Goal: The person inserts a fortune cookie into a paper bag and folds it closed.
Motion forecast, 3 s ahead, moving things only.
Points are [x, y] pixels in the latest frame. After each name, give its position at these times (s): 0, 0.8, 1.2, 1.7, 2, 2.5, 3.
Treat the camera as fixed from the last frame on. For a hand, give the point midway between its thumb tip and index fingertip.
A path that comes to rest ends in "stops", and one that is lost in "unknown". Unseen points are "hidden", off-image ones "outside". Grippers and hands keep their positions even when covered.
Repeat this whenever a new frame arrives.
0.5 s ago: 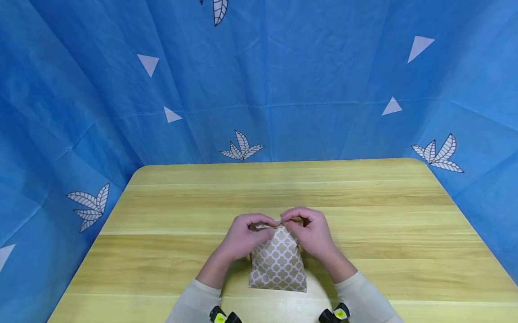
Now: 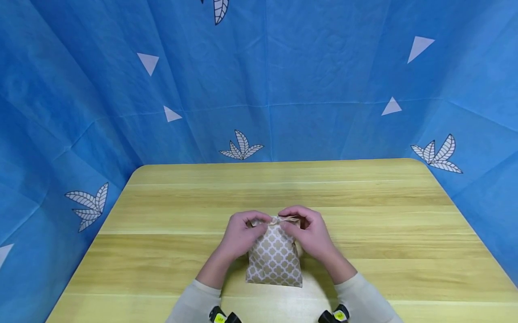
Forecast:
right hand: [282, 219] [285, 216] [287, 215] [291, 216] [290, 215] [292, 218] [294, 219]

